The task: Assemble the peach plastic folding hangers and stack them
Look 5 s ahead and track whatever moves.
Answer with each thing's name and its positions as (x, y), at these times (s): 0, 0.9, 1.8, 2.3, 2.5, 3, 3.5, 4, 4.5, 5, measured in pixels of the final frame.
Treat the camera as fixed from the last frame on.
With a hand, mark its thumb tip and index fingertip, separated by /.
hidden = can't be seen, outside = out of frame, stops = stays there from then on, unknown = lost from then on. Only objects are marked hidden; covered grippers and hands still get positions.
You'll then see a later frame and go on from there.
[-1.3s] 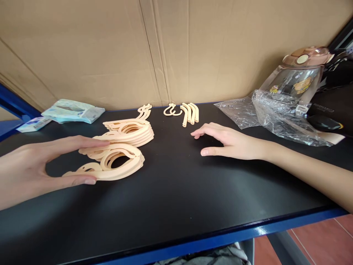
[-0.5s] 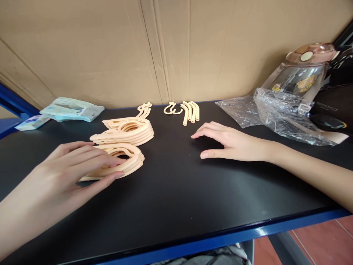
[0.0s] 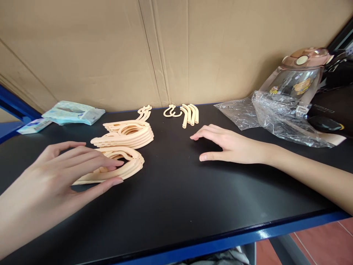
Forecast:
peach plastic hanger hook: (167, 111) (167, 111) (167, 111) (167, 111) (167, 111) (167, 111) (169, 110) (167, 102) (167, 129) (167, 164)
S-shaped peach hanger end piece: (145, 113) (145, 113) (146, 108) (174, 142) (187, 158) (185, 167) (188, 164) stops
S-shaped peach hanger end piece: (147, 115) (147, 115) (150, 110) (176, 145) (189, 160) (191, 167) stops

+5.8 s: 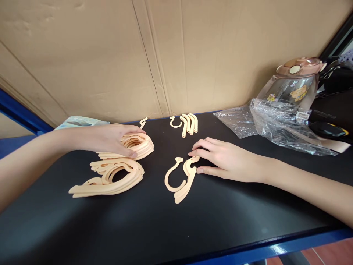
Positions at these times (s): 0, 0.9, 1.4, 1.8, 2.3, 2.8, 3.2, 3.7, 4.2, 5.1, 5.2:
peach plastic hanger hook: (167, 175) (167, 175) (167, 175) (167, 175) (173, 172) (179, 168) (184, 165) (180, 168) (180, 170) (182, 168) (182, 167)
long peach hanger arm: (192, 123) (192, 123) (192, 118) (205, 122) (219, 143) (205, 152) (203, 155) (199, 156) (200, 158) (203, 147) (203, 147)
long peach hanger arm: (196, 122) (196, 122) (197, 118) (208, 122) (220, 137) (205, 148) (203, 151) (199, 152) stops
S-shaped peach hanger end piece: (188, 174) (188, 174) (188, 174) (188, 174) (193, 176) (199, 178) (197, 181) stops
S-shaped peach hanger end piece: (191, 177) (191, 177) (191, 177) (191, 177) (193, 173) (202, 184) (201, 186) (201, 186) (206, 190) (207, 191) (209, 195)
left hand: (135, 148)/(144, 134) (149, 141)/(146, 122) (194, 132)/(193, 138) (204, 140)/(205, 139) (203, 181)/(196, 154) (188, 186)/(207, 166) (188, 176)/(193, 165) (180, 169)/(185, 169) (187, 173)/(189, 171) (187, 175)/(190, 172) (188, 179)/(190, 171)
right hand: (197, 172)/(191, 159) (197, 170)/(191, 158) (199, 160)/(194, 151) (215, 124)/(213, 127) (216, 141)/(223, 141) (210, 150)/(205, 147) (207, 153)/(204, 155) (204, 158)/(206, 157) (205, 156)/(209, 159) (204, 146)/(202, 147) (204, 147)/(201, 147)

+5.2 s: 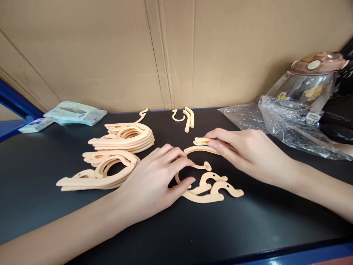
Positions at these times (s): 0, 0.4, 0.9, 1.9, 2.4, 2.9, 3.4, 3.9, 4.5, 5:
peach plastic hanger hook: (184, 163) (180, 165) (186, 163) (188, 145) (192, 174) (197, 193) (210, 134) (205, 135) (200, 146) (201, 143)
long peach hanger arm: (211, 143) (210, 145) (212, 155) (222, 165) (189, 199) (197, 208) (185, 157) (202, 183) (199, 189) (198, 186)
S-shaped peach hanger end piece: (215, 195) (217, 205) stops
left hand: (191, 176)/(193, 168) (185, 169)/(188, 167) (185, 165)/(192, 168) (198, 173)/(203, 160) (190, 150)/(199, 164) (196, 156)/(205, 175) (191, 159)/(200, 172) (200, 184)/(192, 204) (212, 195)/(187, 198) (207, 193)/(189, 195)
right hand: (212, 143)/(207, 143) (210, 145)/(202, 145) (207, 158)/(208, 163) (204, 150)/(207, 168) (206, 166)/(207, 186) (210, 186)/(208, 203) (205, 168)/(200, 173) (207, 157)/(200, 153) (205, 163)/(189, 152) (201, 160)/(194, 154)

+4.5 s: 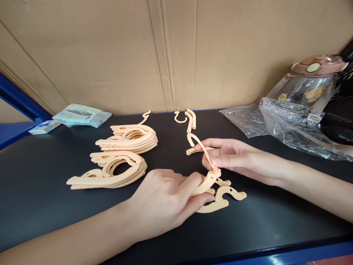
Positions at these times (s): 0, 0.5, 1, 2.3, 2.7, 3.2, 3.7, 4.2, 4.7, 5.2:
peach plastic hanger hook: (202, 146) (204, 143) (204, 145) (213, 140) (213, 140) (179, 126) (176, 129) (180, 132) (185, 133) (185, 131)
long peach hanger arm: (202, 187) (201, 185) (201, 185) (198, 181) (193, 182) (168, 191) (164, 191) stops
long peach hanger arm: (197, 150) (197, 150) (197, 150) (197, 150) (197, 150) (204, 149) (205, 148) (206, 161) (209, 166) (210, 167)
left hand: (215, 192)/(191, 196) (210, 191)/(192, 193) (209, 190)/(193, 193) (203, 184)/(196, 183) (199, 181)/(197, 177) (193, 152)/(194, 154) (186, 145)/(191, 151) (187, 146)/(196, 145) (191, 149)/(203, 151) (190, 152)/(200, 151)
right hand: (208, 163)/(193, 152) (204, 160)/(196, 154) (202, 161)/(195, 153) (204, 162)/(205, 153) (203, 163)/(195, 146) (207, 151)/(200, 147) (208, 146)/(207, 150) (204, 166)/(219, 171) (204, 171)/(222, 175) (201, 171)/(220, 175)

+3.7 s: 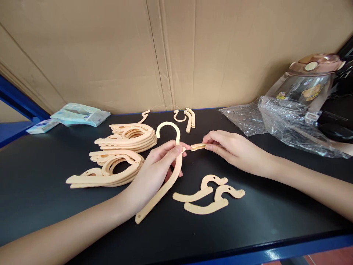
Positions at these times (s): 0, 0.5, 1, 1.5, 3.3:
peach plastic hanger hook: (175, 127) (179, 131) (185, 131) (184, 130) (189, 129)
long peach hanger arm: (204, 146) (205, 159) (208, 164) (209, 165) (205, 163)
left hand: (186, 143)/(191, 149) (187, 144)/(195, 144) (190, 147)/(202, 149) (190, 151)/(199, 149) (194, 150)/(202, 153)
right hand: (207, 145)/(207, 148) (203, 164)/(218, 169) (203, 169)/(220, 173) (200, 169)/(219, 173) (199, 166)/(228, 173)

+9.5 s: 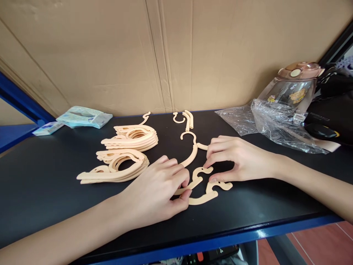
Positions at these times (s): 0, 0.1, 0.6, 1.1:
S-shaped peach hanger end piece: (195, 179) (195, 178) (200, 172) (177, 171)
left hand: (187, 185)/(180, 192) (186, 183)/(180, 191) (196, 184)/(197, 167) (187, 169)/(178, 172)
right hand: (209, 182)/(207, 172) (208, 178)/(207, 171) (204, 171)/(203, 173) (206, 165)/(192, 146)

